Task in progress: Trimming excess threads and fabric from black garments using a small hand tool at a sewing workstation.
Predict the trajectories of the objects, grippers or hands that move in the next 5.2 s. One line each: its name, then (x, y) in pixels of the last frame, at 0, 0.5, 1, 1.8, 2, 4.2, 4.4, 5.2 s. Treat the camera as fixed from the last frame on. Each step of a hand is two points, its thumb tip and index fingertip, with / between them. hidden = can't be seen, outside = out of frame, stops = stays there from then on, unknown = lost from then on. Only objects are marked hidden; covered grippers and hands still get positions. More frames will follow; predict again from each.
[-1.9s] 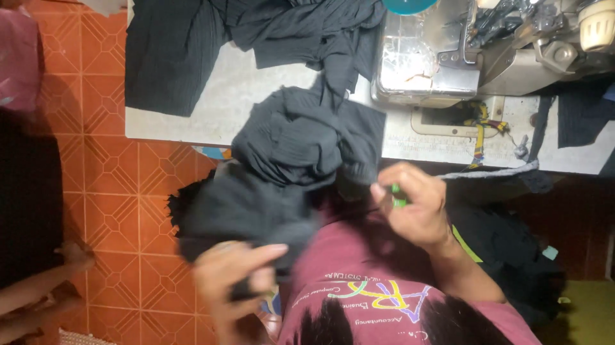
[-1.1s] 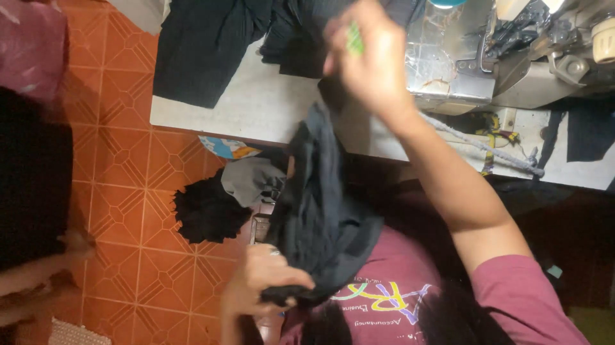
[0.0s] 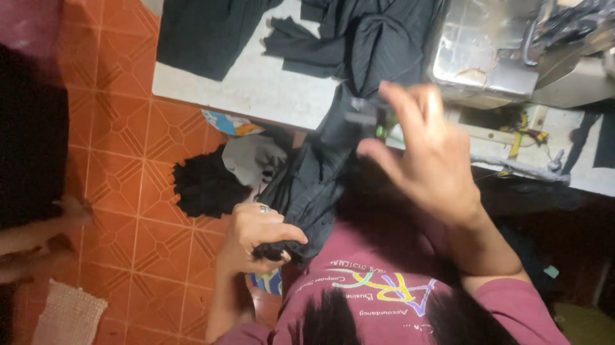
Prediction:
green-handled thread snips: (375, 123) (331, 211) (331, 222) (323, 229) (322, 234) hidden outside (573, 214)
bunch of black ribbed fabric pieces: (307, 192) (301, 229) (299, 227) (313, 214) (315, 209) outside outside (519, 305)
pale gray fabric cord: (514, 168) (487, 203) (482, 202) (475, 203) (478, 202) hidden (614, 250) hidden
left hand: (289, 257)/(304, 243) (292, 293)/(308, 279) (288, 301)/(304, 286) (292, 234)/(298, 222) (313, 242)/(324, 212) outside (506, 304)/(501, 286) (496, 248)/(489, 237)
right hand: (368, 146)/(384, 91) (346, 220)/(341, 203) (345, 230)/(335, 212) (332, 236)/(328, 214) (333, 239)/(326, 220) unknown

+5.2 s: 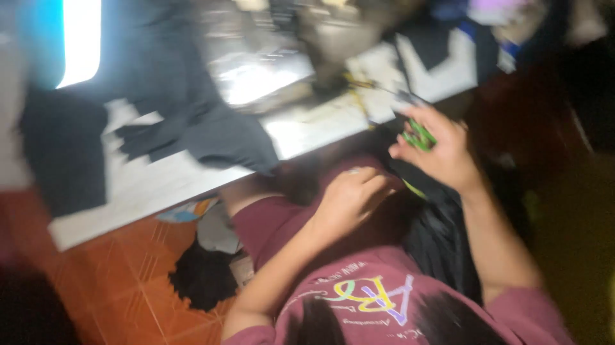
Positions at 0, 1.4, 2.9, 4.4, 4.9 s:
green-handled thread snips: (417, 134) (232, 184) (247, 197) (216, 199) (234, 199)
bunch of black ribbed fabric pieces: (168, 125) (191, 163) (201, 198) (229, 255) (187, 207)
pale gray fabric cord: hidden (345, 142) (336, 148) (333, 146) (291, 173)
left hand: (395, 195)/(387, 188) (203, 223)/(206, 220) (238, 251)/(236, 249) (239, 267)/(243, 270) (254, 251)/(242, 240)
right hand: (391, 147)/(405, 112) (248, 184)/(227, 175) (256, 201)/(249, 188) (220, 204)/(213, 187) (184, 257)/(167, 267)

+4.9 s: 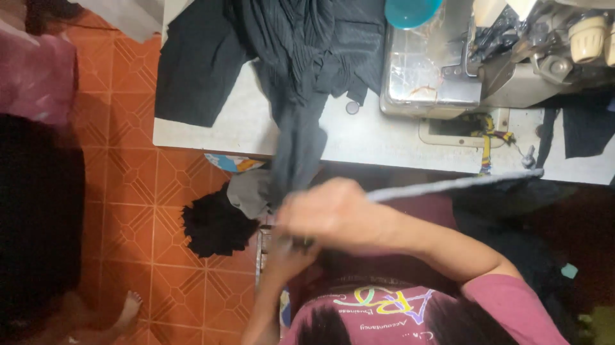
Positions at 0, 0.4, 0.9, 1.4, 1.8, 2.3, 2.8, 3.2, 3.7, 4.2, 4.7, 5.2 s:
green-handled thread snips: (338, 176) (346, 181) (328, 185) (333, 162) (313, 146) (378, 140) (318, 247) (311, 158) (327, 164) (321, 190) (314, 180) (326, 159)
bunch of black ribbed fabric pieces: (296, 163) (304, 213) (298, 160) (317, 202) (318, 214) (303, 213) (299, 187) (309, 210) (304, 223) (303, 224) (295, 223) (300, 203)
pale gray fabric cord: (452, 184) (470, 180) (465, 174) (479, 179) (459, 165) (476, 164) (458, 192) (465, 175) (456, 183) (455, 183) (450, 183) (465, 182)
left hand: (321, 230)/(313, 215) (300, 204)/(297, 204) (296, 158)/(288, 153) (331, 204)/(319, 213) (332, 213)/(322, 200) (305, 220)/(299, 194) (324, 235)/(316, 211) (331, 253)/(335, 230) (332, 265)/(334, 239) (327, 264)/(334, 245) (285, 227)/(283, 201) (300, 219)/(303, 200)
right hand: (304, 208)/(286, 210) (346, 180)/(332, 171) (338, 186)/(332, 180) (339, 163)/(338, 152) (299, 159)/(307, 124) (362, 105)/(348, 112) (321, 222)/(312, 231) (331, 161)/(329, 158) (310, 187)/(316, 138) (327, 191)/(326, 185) (307, 180)/(307, 174) (333, 166)/(329, 150)

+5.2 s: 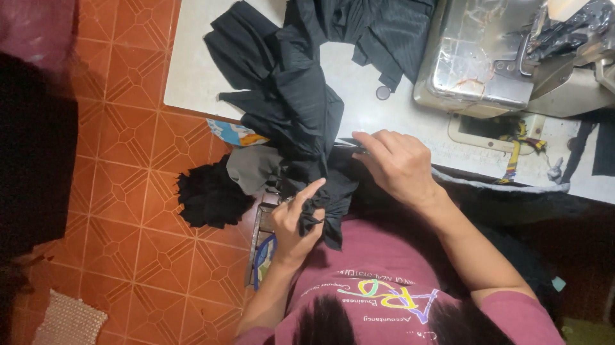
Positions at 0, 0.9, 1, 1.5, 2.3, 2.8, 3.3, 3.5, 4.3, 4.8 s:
green-handled thread snips: (353, 145) (350, 188) (358, 203) (338, 140) (363, 215) (323, 154) (355, 143) (366, 196) (341, 153) (357, 141)
bunch of black ribbed fabric pieces: (319, 187) (318, 167) (322, 169) (329, 189) (336, 173) (332, 190) (325, 179) (323, 161) (331, 181) (335, 171)
pale gray fabric cord: (500, 187) (491, 187) (501, 189) (498, 184) (505, 193) (497, 173) (498, 173) (499, 193) (500, 184) (499, 180)
left hand: (316, 203)/(324, 184) (333, 201)/(333, 175) (339, 203)/(339, 188) (341, 219)/(345, 206) (356, 224)/(350, 189) (343, 222)/(348, 207) (312, 216)/(320, 200) (329, 220)/(332, 201) (342, 227)/(345, 215) (339, 221)/(342, 210)
right hand: (358, 153)/(358, 135) (332, 191)/(339, 190) (340, 212)/(336, 203) (349, 144)/(346, 135) (351, 209)/(346, 215) (334, 153)/(330, 146) (347, 138)/(343, 138) (343, 195)/(347, 201) (346, 156)/(348, 146) (349, 140)/(360, 141)

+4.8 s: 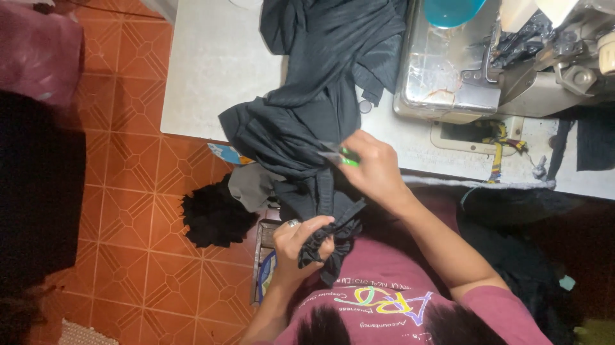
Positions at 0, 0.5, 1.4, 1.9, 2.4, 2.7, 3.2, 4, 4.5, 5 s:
green-handled thread snips: (341, 155) (360, 238) (423, 150) (576, 213) outside outside (472, 217) (398, 180) (332, 165) (409, 166)
bunch of black ribbed fabric pieces: (315, 187) (340, 182) (348, 197) outside outside (511, 322) (511, 322) hidden hidden hidden
bunch of black ribbed fabric pieces: hidden hidden (330, 50) (330, 50) (330, 50) (330, 50) (330, 50) (333, 66) (330, 112) (325, 64)
pale gray fabric cord: (479, 184) (481, 202) (532, 187) outside outside (586, 260) (580, 219) (541, 205) (479, 189) (525, 196)
left hand: (328, 233)/(330, 223) (351, 251)/(348, 225) (329, 213)/(337, 197) outside (514, 333)/(517, 325) (506, 312)/(517, 306) (370, 147)/(356, 143) (293, 140)/(289, 137) (311, 198)/(301, 185) (379, 133)/(351, 102)
right hand: (333, 154)/(345, 155) (357, 226)/(338, 229) (418, 158)/(417, 143) outside outside (587, 209)/outside (449, 215)/(458, 194) (386, 189)/(385, 161) (342, 175)/(336, 161) (397, 170)/(405, 146)

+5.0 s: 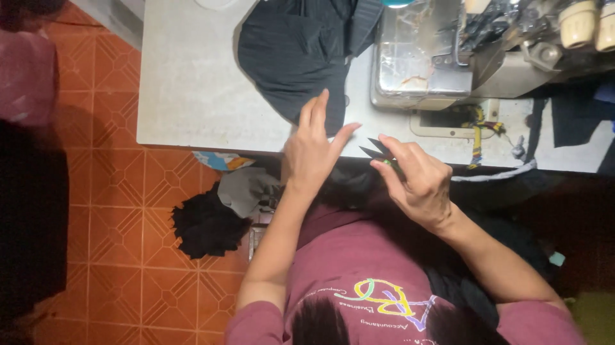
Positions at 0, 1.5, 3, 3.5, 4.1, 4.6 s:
green-handled thread snips: (385, 156) (334, 196) (345, 205) (332, 157) (328, 236) (336, 169)
bunch of black ribbed fabric pieces: (298, 62) (308, 114) (303, 115) (305, 121) (311, 118) (311, 135)
pale gray fabric cord: (498, 175) (460, 171) (465, 170) (470, 166) (466, 177) (475, 168)
left hand: (355, 127)/(325, 97) (333, 210)/(317, 172) (311, 205)/(313, 193) (318, 216)/(314, 213) (319, 214)/(324, 192) (316, 226)/(329, 212)
right hand: (375, 161)/(380, 137) (329, 189)/(330, 189) (327, 207)/(325, 181) (339, 162)/(337, 150) (338, 216)/(325, 207) (344, 176)/(345, 162)

